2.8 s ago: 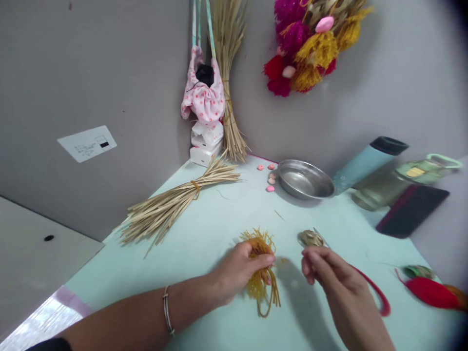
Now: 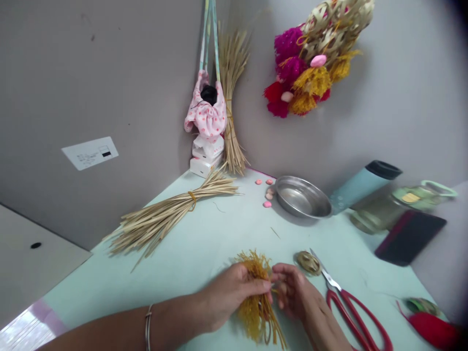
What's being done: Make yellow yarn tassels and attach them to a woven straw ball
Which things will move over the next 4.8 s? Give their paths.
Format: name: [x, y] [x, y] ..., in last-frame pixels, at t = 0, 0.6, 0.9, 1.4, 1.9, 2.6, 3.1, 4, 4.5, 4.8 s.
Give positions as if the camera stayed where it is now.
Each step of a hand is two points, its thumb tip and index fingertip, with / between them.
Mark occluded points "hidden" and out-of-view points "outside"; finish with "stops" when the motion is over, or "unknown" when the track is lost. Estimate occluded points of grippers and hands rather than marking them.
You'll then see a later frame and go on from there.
yellow yarn tassel: [257, 294] [257, 294] [256, 297] [256, 298] [258, 299] [255, 292] [253, 290] [255, 293] [261, 305] [254, 289]
left hand: [277, 283]/[271, 297] [272, 282]/[269, 286] [273, 289]/[269, 285] [271, 292]/[270, 291] [274, 298]/[273, 297] [272, 284]/[267, 283] [266, 278]/[261, 279] [271, 283]/[263, 281] [284, 313]/[278, 307] [272, 278]/[266, 280]

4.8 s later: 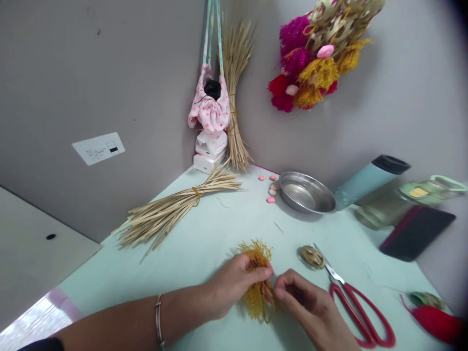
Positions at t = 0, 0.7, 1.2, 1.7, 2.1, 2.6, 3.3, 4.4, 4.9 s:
yellow yarn tassel: [258, 280] [257, 280] [256, 281] [256, 282] [257, 285] [259, 287] [257, 282] [254, 280] [259, 290]
left hand: [276, 269]/[270, 272] [274, 279]/[270, 272] [273, 277]/[270, 270] [276, 280]/[271, 274] [279, 280]/[273, 275] [277, 282]/[273, 278] [277, 273]/[270, 273] [271, 267]/[263, 270] [280, 282]/[273, 283]
right hand: [276, 285]/[281, 301] [269, 291]/[274, 301] [287, 276]/[281, 276] [299, 270]/[296, 265] [277, 276]/[277, 293] [275, 281]/[275, 286] [276, 281]/[278, 290] [292, 285]/[278, 270] [278, 276]/[277, 289]

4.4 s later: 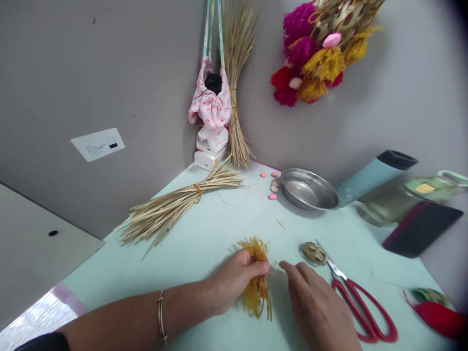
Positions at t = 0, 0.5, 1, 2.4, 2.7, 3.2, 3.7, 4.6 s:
yellow yarn tassel: [255, 276] [261, 286] [263, 288] [260, 279] stops
left hand: [273, 263]/[265, 266] [281, 278]/[274, 278] [286, 282]/[281, 285] [279, 271]/[272, 272] [280, 274]/[275, 275] [277, 275]/[273, 276] [275, 276]/[272, 276] [274, 270]/[271, 271]
right hand: [294, 280]/[280, 266] [280, 272]/[279, 285] [285, 269]/[282, 278] [282, 274]/[279, 282] [279, 274]/[278, 282] [279, 277]/[280, 285] [277, 277]/[278, 286] [287, 277]/[283, 275]

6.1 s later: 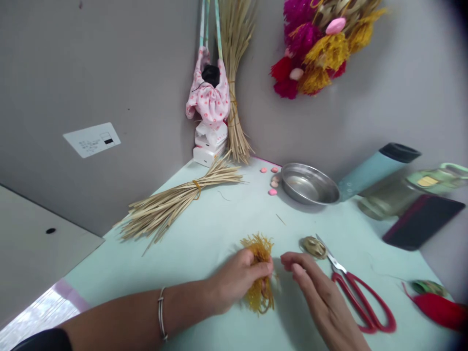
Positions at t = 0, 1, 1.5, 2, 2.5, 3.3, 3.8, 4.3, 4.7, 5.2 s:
yellow yarn tassel: [259, 273] [261, 279] [260, 272] [260, 272] [258, 273] [257, 272] [259, 275] [265, 282] [260, 270] [259, 269]
left hand: [277, 266]/[271, 268] [283, 273]/[278, 278] [280, 261]/[274, 269] [280, 264]/[274, 266] [277, 262]/[271, 267] [274, 262]/[268, 266] [277, 261]/[272, 274] [287, 279]/[280, 283] [280, 256]/[273, 270] [279, 256]/[273, 265]
right hand: [292, 267]/[284, 265] [279, 274]/[283, 283] [278, 273]/[282, 285] [277, 273]/[281, 285] [281, 274]/[277, 273] [321, 254]/[314, 244] [280, 267]/[279, 277] [301, 258]/[292, 248] [273, 277]/[272, 282] [276, 275]/[275, 284]

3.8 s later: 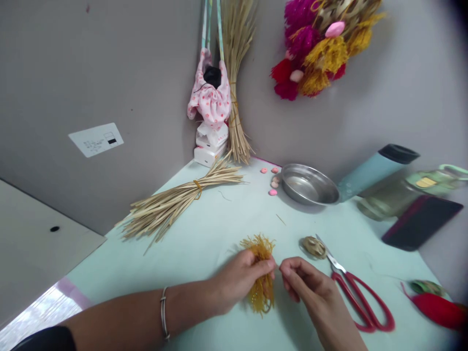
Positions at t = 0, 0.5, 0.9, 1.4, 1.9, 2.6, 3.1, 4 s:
left hand: [277, 260]/[272, 272] [287, 277]/[280, 281] [280, 255]/[274, 269] [279, 254]/[273, 263] [283, 273]/[276, 265] [284, 269]/[276, 267] [282, 270]/[277, 269] [277, 267]/[274, 269]
right hand: [280, 265]/[279, 276] [301, 257]/[292, 247] [273, 275]/[272, 281] [276, 273]/[275, 282] [291, 264]/[289, 266] [282, 265]/[282, 283] [280, 269]/[279, 274] [277, 272]/[278, 281]

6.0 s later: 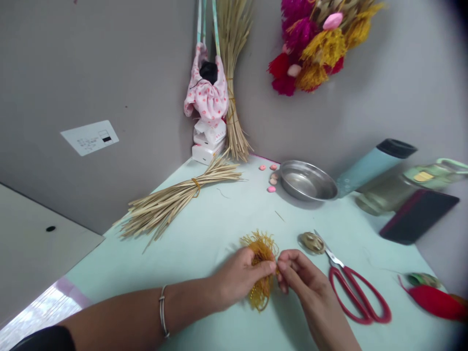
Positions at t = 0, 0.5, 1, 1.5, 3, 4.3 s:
left hand: [280, 263]/[275, 274] [268, 255]/[261, 260] [270, 256]/[264, 262] [270, 255]/[263, 260] [274, 258]/[270, 261] [279, 256]/[270, 258]
right hand: [281, 258]/[280, 264] [282, 276]/[268, 265] [284, 261]/[278, 262] [278, 262]/[278, 267] [278, 263]/[277, 271] [276, 266]/[277, 274]

